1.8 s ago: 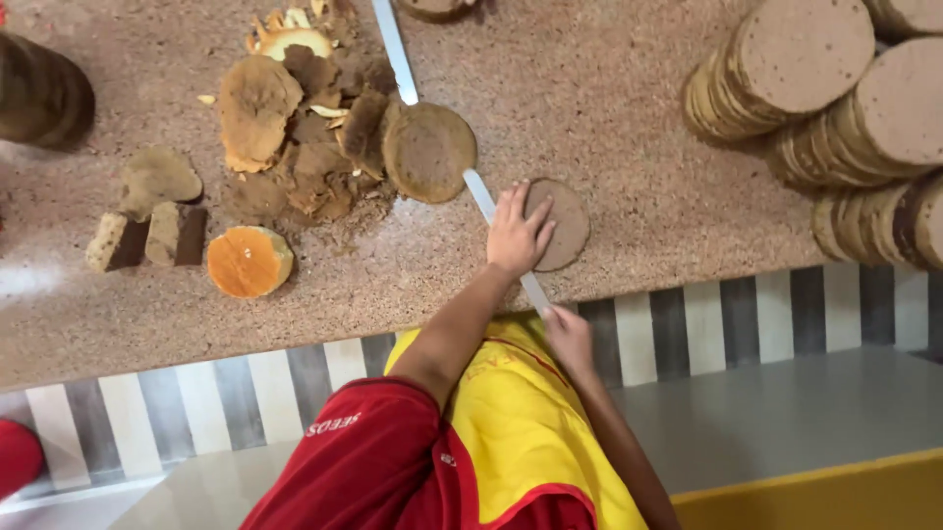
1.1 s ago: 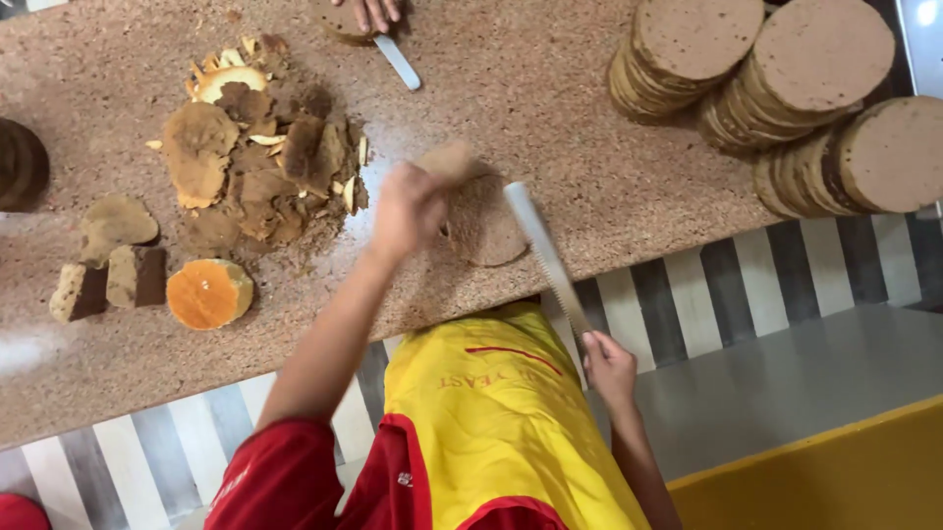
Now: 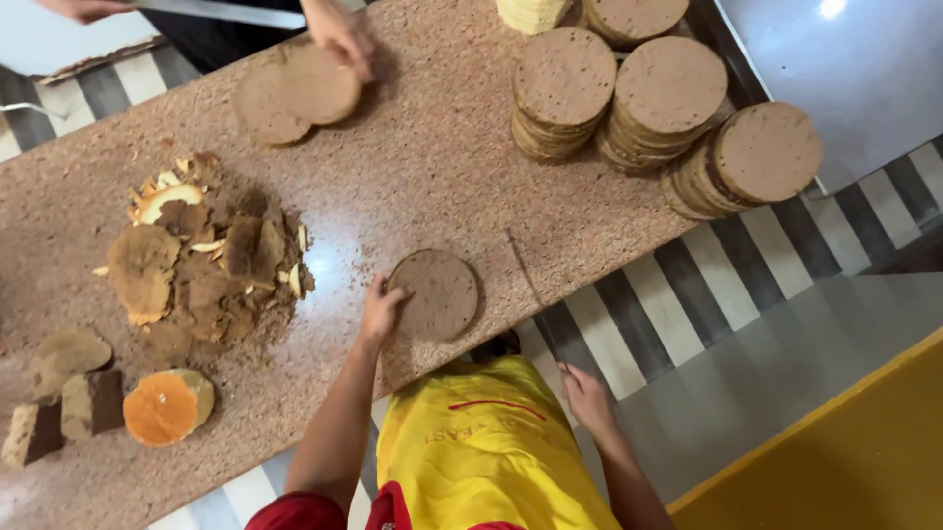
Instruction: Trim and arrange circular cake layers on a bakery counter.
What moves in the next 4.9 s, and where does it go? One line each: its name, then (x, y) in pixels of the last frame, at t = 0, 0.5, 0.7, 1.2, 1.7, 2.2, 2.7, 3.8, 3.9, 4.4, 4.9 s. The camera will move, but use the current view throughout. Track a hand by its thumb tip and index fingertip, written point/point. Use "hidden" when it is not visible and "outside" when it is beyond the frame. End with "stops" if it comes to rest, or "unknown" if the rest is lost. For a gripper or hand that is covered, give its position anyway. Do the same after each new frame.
long serrated knife: (541, 306) (498, 302) (514, 234) (378, 254) (485, 298) (484, 288) (453, 308) (487, 315) (489, 335) (425, 303) (429, 317)
round chocolate cake layer: (433, 294) (561, 195) (572, 216) stops
round chocolate cake layer: hidden hidden outside outside outside (389, 298) (400, 290) (398, 303) (397, 301) (402, 296) (408, 290)
left hand: (409, 285)/(405, 273) (551, 194)/(528, 173) (423, 218)/(416, 198) outside (23, 305)/outside (397, 297)/(377, 267) (442, 296)/(404, 251) (431, 296)/(429, 259) (432, 295)/(426, 264) (397, 270)/(371, 257) (416, 286)/(403, 262)
right hand: (566, 376)/(558, 365) (540, 358)/(538, 335) (542, 285)/(545, 280) (384, 286)/(386, 271) (495, 328)/(488, 337) (517, 337)/(518, 326) (494, 353)/(494, 344) (523, 361)/(523, 352) (518, 369)/(517, 362) (460, 332)/(462, 329) (467, 350)/(466, 340)

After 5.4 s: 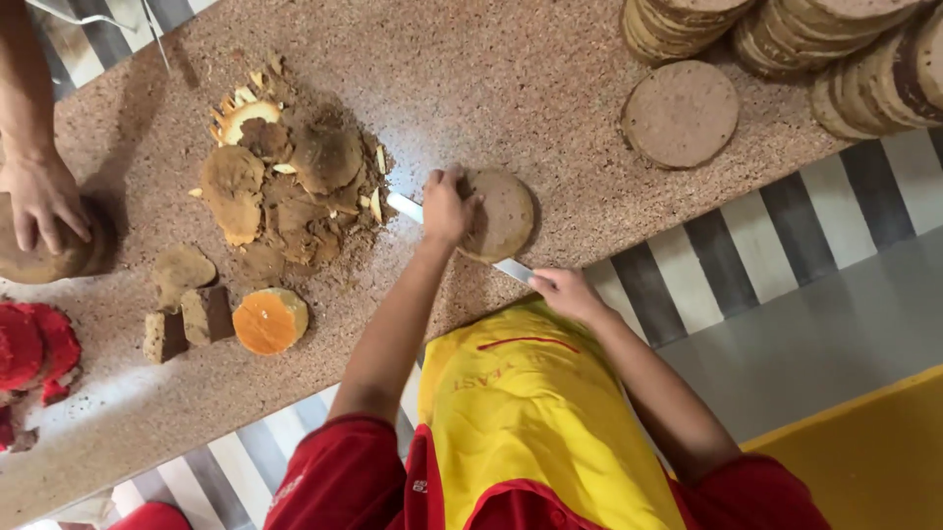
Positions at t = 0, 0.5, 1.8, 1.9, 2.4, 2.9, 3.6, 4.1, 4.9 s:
long serrated knife: (498, 262) (502, 279) (529, 235) (554, 253) (538, 273) (529, 273) (582, 238) (578, 245) (495, 197)
round chocolate cake layer: (491, 215) (492, 220) (511, 216) (510, 211) (509, 203) (504, 192) (504, 192) (468, 233) (678, 108)
thin brown cake slice: hidden hidden (389, 151) (389, 151) (389, 151) (396, 134) (502, 186) hidden hidden
left hand: (480, 197)/(460, 167) (471, 206)/(455, 190) (514, 210)/(496, 181) (518, 214)/(511, 184) (517, 194)/(508, 174) (388, 127)/(353, 82) (552, 224)/(536, 202) (445, 224)/(430, 215) (563, 111)/(551, 100)
right hand: (529, 280)/(529, 273) (536, 301)/(531, 296) (556, 258)/(557, 255) (584, 283)/(583, 277) (572, 304)/(572, 296) (577, 315)/(581, 306) (599, 310)/(596, 293) (613, 308)/(607, 291) (639, 220)/(635, 199)

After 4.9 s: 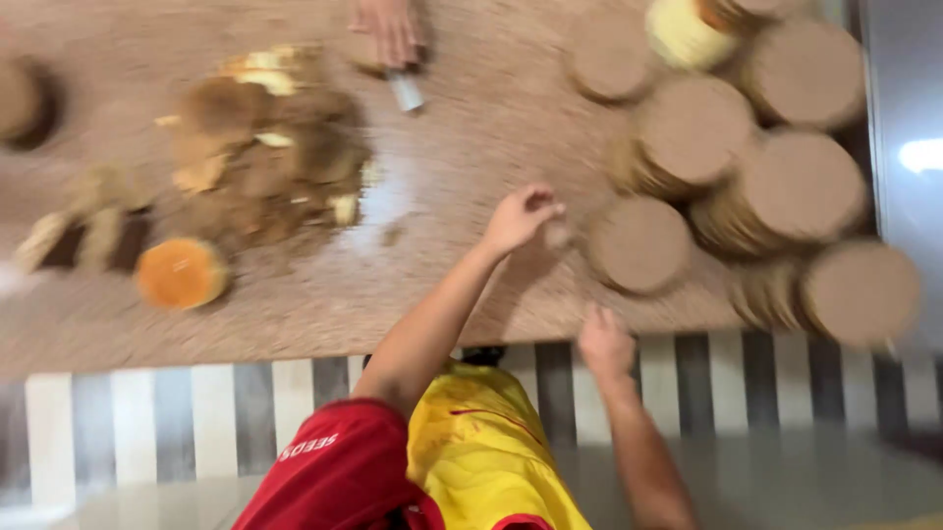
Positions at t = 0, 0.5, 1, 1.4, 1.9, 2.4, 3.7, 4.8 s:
long serrated knife: (470, 260) (432, 218) (520, 305) (515, 304) (508, 326) (448, 291) (499, 319) (444, 307)
round chocolate cake layer: (18, 100) (18, 100) (35, 93) (413, 267) (436, 277) (443, 274) (452, 288) (464, 266)
left hand: (556, 209)/(548, 194) (67, 162)/(58, 177) (78, 108)/(44, 130) (402, 257)/(391, 225) (464, 280)/(441, 230) (473, 280)/(448, 230) (473, 275)/(463, 253) (476, 264)/(465, 235)
right hand: (594, 322)/(595, 302) (422, 255)/(430, 242) (523, 343)/(511, 347) (518, 351)/(518, 347) (528, 369)/(534, 359) (482, 336)/(484, 329) (520, 372)/(521, 362) (473, 350)/(473, 346)

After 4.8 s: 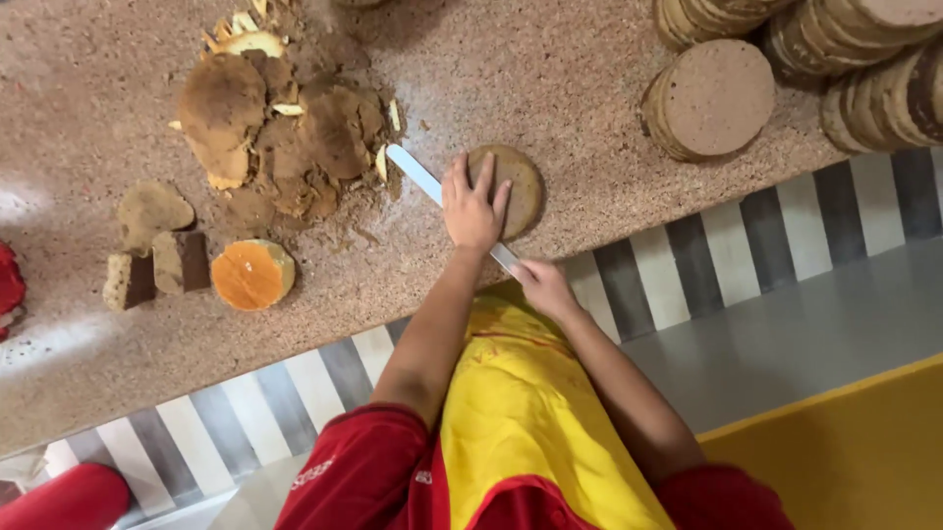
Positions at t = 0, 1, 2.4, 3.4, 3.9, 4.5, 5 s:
long serrated knife: (486, 243) (557, 234) (532, 282) (576, 262) (562, 258) (600, 218) (631, 186)
round chocolate cake layer: (498, 191) (516, 210) (519, 186) (519, 186) (489, 214) (701, 101) (735, 95)
thin brown cake slice: hidden (419, 128) (401, 108) (520, 176) hidden hidden hidden
left hand: (510, 187)/(492, 159) (543, 196)/(523, 170) (447, 109)/(413, 66) (546, 197)/(542, 172) (475, 203)/(462, 188) (690, 92)/(670, 80) (273, 278)/(250, 285)
right hand: (526, 279)/(524, 276) (585, 281)/(582, 277) (569, 324)/(571, 320) (570, 338)/(570, 326) (590, 328)/(585, 321) (640, 365)/(641, 345) (617, 231)/(622, 211)

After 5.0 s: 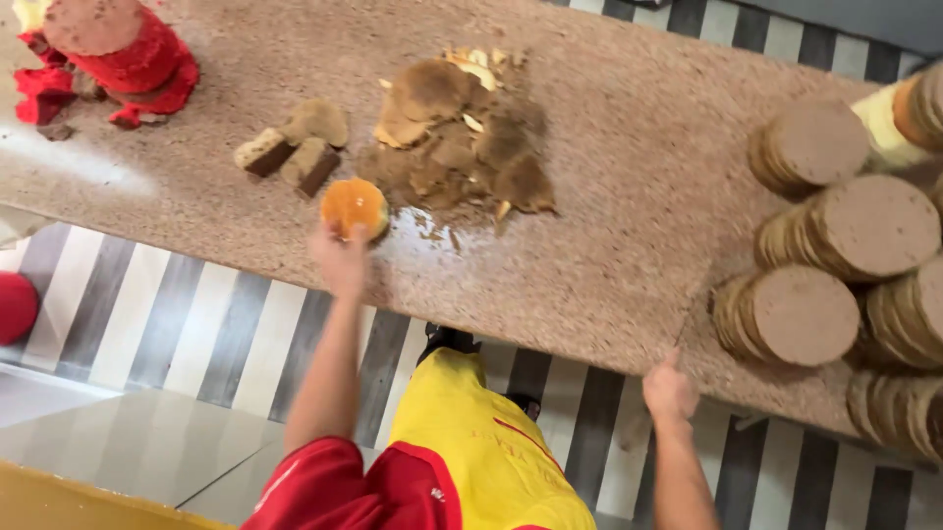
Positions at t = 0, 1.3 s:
long serrated knife: (681, 336) (602, 318)
small orange-topped cake: (354, 211) (567, 273)
left hand: (369, 230)/(345, 224) (588, 302)/(596, 256)
right hand: (651, 365)/(662, 352) (617, 381)/(616, 372)

